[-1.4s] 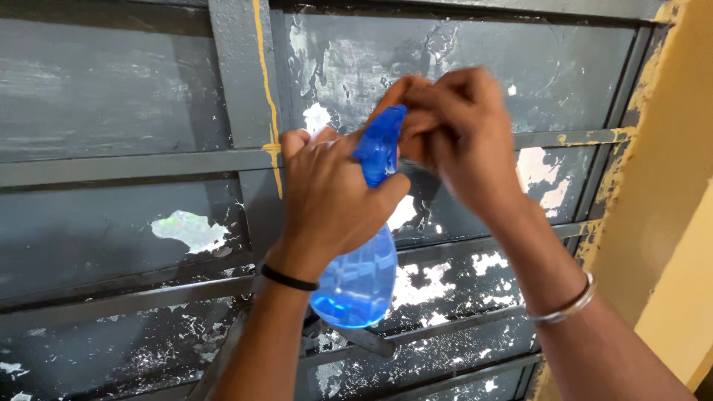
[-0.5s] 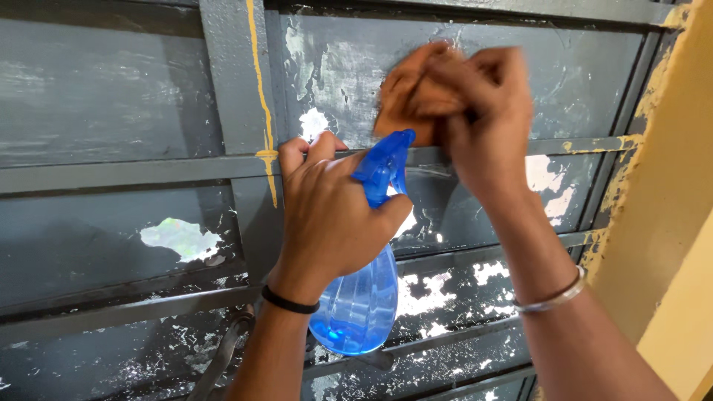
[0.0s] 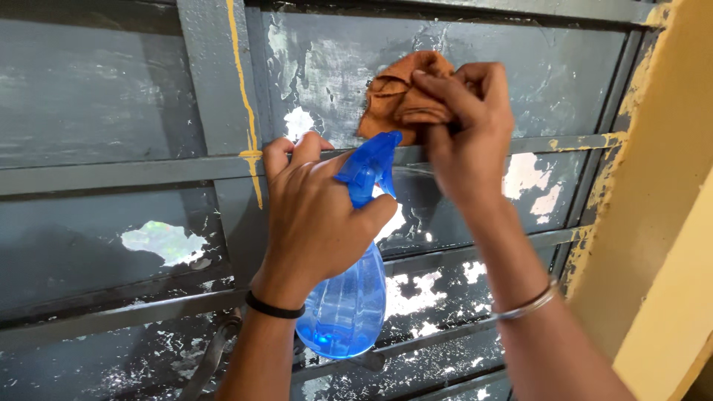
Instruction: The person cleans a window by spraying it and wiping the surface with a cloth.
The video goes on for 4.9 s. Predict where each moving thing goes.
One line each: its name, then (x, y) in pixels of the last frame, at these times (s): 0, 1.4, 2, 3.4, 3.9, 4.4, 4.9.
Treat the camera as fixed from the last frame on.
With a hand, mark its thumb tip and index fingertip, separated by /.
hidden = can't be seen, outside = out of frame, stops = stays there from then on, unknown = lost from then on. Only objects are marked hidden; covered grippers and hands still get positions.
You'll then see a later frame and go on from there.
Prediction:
blue spray bottle: (351, 265) (351, 261) (347, 261) (387, 207) stops
orange cloth: (405, 98) (446, 118) (450, 120) (489, 129) (486, 132) (475, 137) (477, 134)
left hand: (384, 193)/(385, 165) (387, 190)/(373, 190) (386, 192)/(374, 184) (416, 145)/(412, 126) (421, 142)/(401, 138) (425, 139)/(404, 126) (420, 138)/(400, 137)
right hand: (433, 110)/(420, 71) (466, 133)/(462, 112) (489, 142)/(483, 103) (520, 144)/(507, 111) (512, 137)/(505, 106) (490, 134)/(494, 133) (487, 137)/(500, 126)

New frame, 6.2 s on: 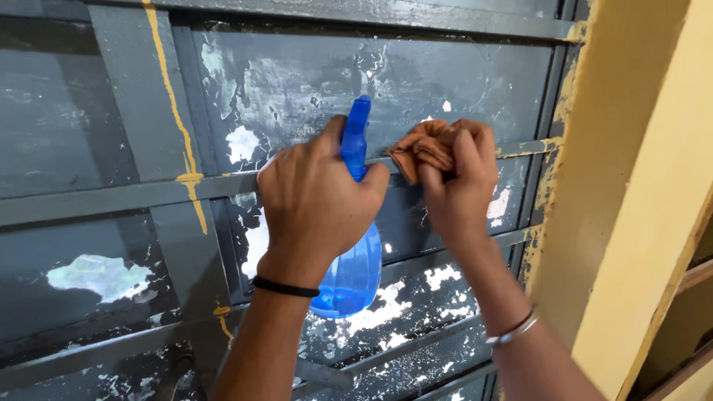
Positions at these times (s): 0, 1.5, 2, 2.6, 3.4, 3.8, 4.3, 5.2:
orange cloth: (423, 150) (463, 133) (434, 139) (430, 149) (410, 141) (457, 133) (436, 130) (410, 152)
left hand: (370, 159)/(353, 150) (372, 166)/(354, 163) (369, 163)/(354, 151) (367, 170)/(353, 166) (371, 168)/(355, 163) stops
right hand: (432, 159)/(448, 146) (474, 138)/(471, 125) (443, 147)/(452, 108) (449, 153)/(434, 130) (428, 151)/(420, 129) (467, 134)/(466, 121) (450, 133)/(447, 114) (428, 159)/(417, 134)

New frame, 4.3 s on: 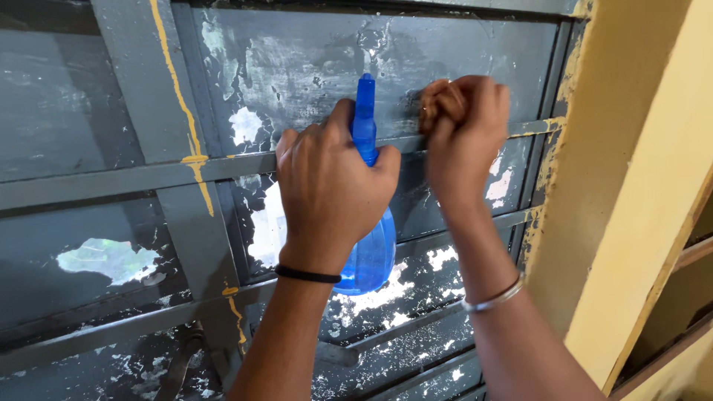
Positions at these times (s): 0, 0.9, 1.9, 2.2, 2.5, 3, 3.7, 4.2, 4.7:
orange cloth: (443, 106) (417, 128) (461, 118) (423, 132) (466, 110) (439, 126) (448, 127) (460, 114) (505, 107)
right hand: (458, 108)/(455, 89) (436, 135)/(425, 109) (476, 126)/(469, 94) (442, 145)/(435, 117) (479, 113)/(476, 89) (454, 136)/(448, 111) (470, 140)/(461, 109) (470, 116)/(471, 89) (512, 112)/(519, 96)

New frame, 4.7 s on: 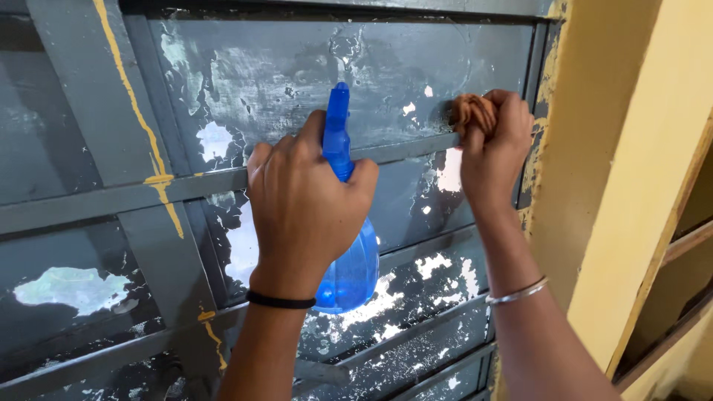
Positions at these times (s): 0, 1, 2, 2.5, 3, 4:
blue spray bottle: (341, 218) (347, 216) (354, 217) (355, 215) (352, 216) (350, 219)
orange cloth: (474, 116) (476, 124) (442, 139) (428, 143) (442, 139) (412, 146)
left hand: (353, 158)/(337, 156) (367, 156)/(348, 140) (372, 155)/(353, 151) (373, 154)/(356, 154) (370, 156)/(354, 151) (365, 157)/(350, 153)
right hand: (481, 120)/(486, 105) (488, 130)/(485, 106) (460, 148)/(452, 123) (447, 154)/(437, 129) (459, 145)/(455, 121) (427, 148)/(420, 128)

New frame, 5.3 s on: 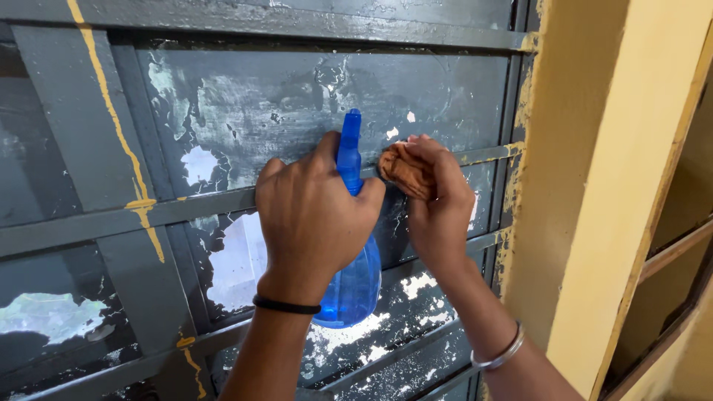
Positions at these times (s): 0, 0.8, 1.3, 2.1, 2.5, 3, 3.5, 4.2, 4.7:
blue spray bottle: (346, 236) (345, 234) (345, 237) (344, 237) (345, 238) (344, 231) (359, 234) (387, 229) (389, 229)
orange cloth: (407, 170) (445, 148) (437, 158) (455, 147) (445, 152) (448, 139) (443, 148) (445, 156) (461, 122)
left hand: (364, 175)/(348, 173) (361, 174)/(346, 172) (361, 176)/(347, 174) (360, 181)/(345, 179) (358, 181)/(343, 181) (358, 170)/(340, 160) (372, 177)/(354, 177) (419, 169)/(405, 155) (423, 172)/(406, 152)
right hand: (423, 177)/(416, 148) (450, 159)/(448, 127) (435, 166)/(440, 141) (458, 166)/(454, 130) (454, 164)/(452, 131) (463, 160)/(454, 120) (459, 166)/(450, 127) (459, 169)/(452, 134) (472, 135)/(471, 103)

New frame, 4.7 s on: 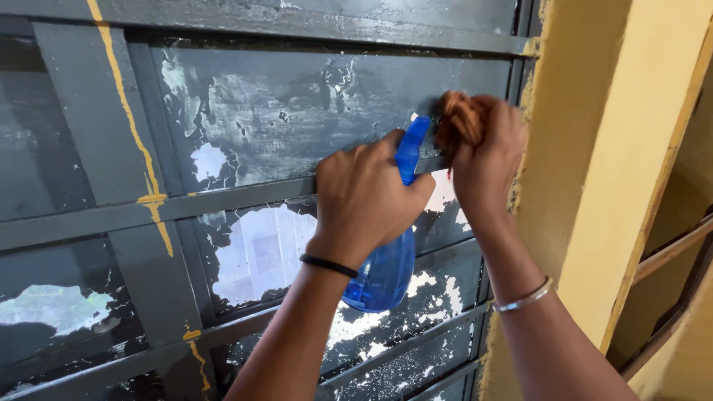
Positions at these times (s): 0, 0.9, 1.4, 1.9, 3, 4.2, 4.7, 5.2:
orange cloth: (460, 121) (447, 121) (428, 139) (442, 150) (446, 157) (457, 169) (476, 159) (484, 138)
right hand: (471, 134)/(471, 102) (441, 125)/(457, 111) (417, 145)/(436, 130) (438, 160)/(445, 141) (456, 169)/(456, 143) (465, 182)/(467, 164) (470, 160)/(475, 148) (470, 174)/(480, 138)

